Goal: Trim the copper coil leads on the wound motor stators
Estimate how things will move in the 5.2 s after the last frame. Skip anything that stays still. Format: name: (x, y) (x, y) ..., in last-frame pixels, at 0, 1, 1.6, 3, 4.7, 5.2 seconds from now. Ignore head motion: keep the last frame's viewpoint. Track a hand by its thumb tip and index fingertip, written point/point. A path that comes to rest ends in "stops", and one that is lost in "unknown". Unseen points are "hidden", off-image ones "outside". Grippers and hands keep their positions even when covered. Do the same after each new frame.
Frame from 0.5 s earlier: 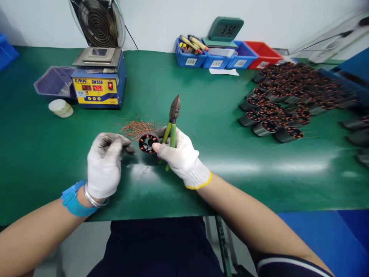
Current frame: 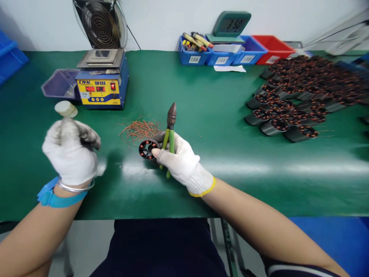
green-handled cutting pliers: (170, 135) (142, 196) (142, 192) (160, 149) (140, 190) (270, 138)
copper-wound motor stator: (148, 149) (144, 168) (139, 168) (141, 167) (142, 167) hidden
left hand: (89, 125)/(100, 139) (126, 132)/(130, 132) (130, 139)/(130, 129) (140, 154)/(142, 138) (121, 140)/(114, 119) unknown
right hand: (150, 151)/(157, 142) (157, 187)/(140, 177) (158, 185)/(140, 174) (181, 144)/(180, 147) (153, 176)/(145, 169) (270, 141)/(272, 138)

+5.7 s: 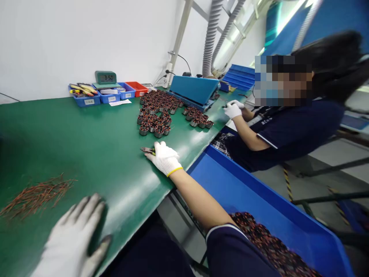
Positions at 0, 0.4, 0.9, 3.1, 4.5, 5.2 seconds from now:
green-handled cutting pliers: (151, 152) (156, 147) (160, 148) stops
bunch of copper-wound stators: (251, 229) (251, 229) (251, 229) (239, 215) (228, 206) (232, 205)
left hand: (102, 233)/(102, 202) (135, 166)/(118, 152) (128, 202)/(109, 178) (237, 234)/(239, 201) (219, 217)/(218, 189) (223, 202)/(220, 194)
right hand: (146, 154)/(155, 149) (147, 149)/(158, 147) (156, 192)/(165, 169) (234, 223)/(240, 208) (222, 219)/(230, 206) (218, 221)/(224, 206)

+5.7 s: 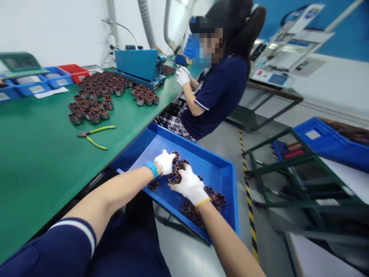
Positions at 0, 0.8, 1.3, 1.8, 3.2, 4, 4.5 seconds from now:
bunch of copper-wound stators: (176, 169) outside outside stops
bunch of copper-wound stators: (209, 204) hidden hidden (196, 186) (192, 176) stops
right hand: (169, 185)/(176, 172) outside outside (193, 193)/(205, 180) (194, 192)/(198, 166) (192, 188)/(200, 169) (191, 190)/(195, 168)

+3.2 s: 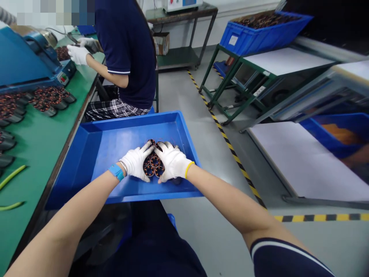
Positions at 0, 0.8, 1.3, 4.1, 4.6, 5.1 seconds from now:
left hand: (149, 182)/(154, 146) (154, 180)/(152, 153) (154, 181)/(148, 155) unknown

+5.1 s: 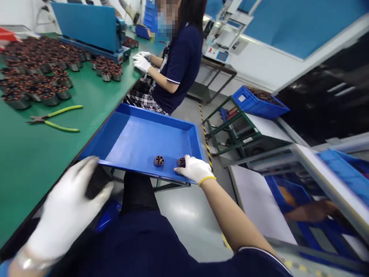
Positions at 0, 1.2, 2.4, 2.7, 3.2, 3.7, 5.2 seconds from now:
copper-wound motor stator: (159, 161) (177, 157) hidden hidden hidden hidden hidden
copper-wound motor stator: (182, 162) (182, 159) outside hidden outside outside outside
right hand: (175, 167)/(185, 160) (182, 161)/(180, 155) unknown

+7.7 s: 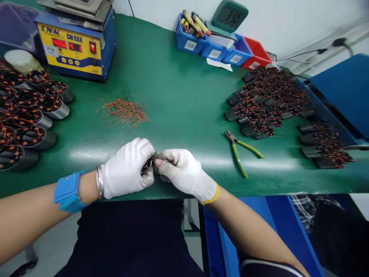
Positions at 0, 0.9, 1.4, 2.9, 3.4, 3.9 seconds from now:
copper-wound motor stator: (148, 164) (148, 163) (148, 165) (153, 156) (148, 159) (144, 163)
left hand: (146, 165)/(151, 162) (147, 165)/(153, 162) (151, 165)/(153, 165) (153, 175)/(162, 157) unknown
right hand: (155, 161)/(160, 172) (166, 153)/(172, 168) (152, 172)/(158, 173) unknown

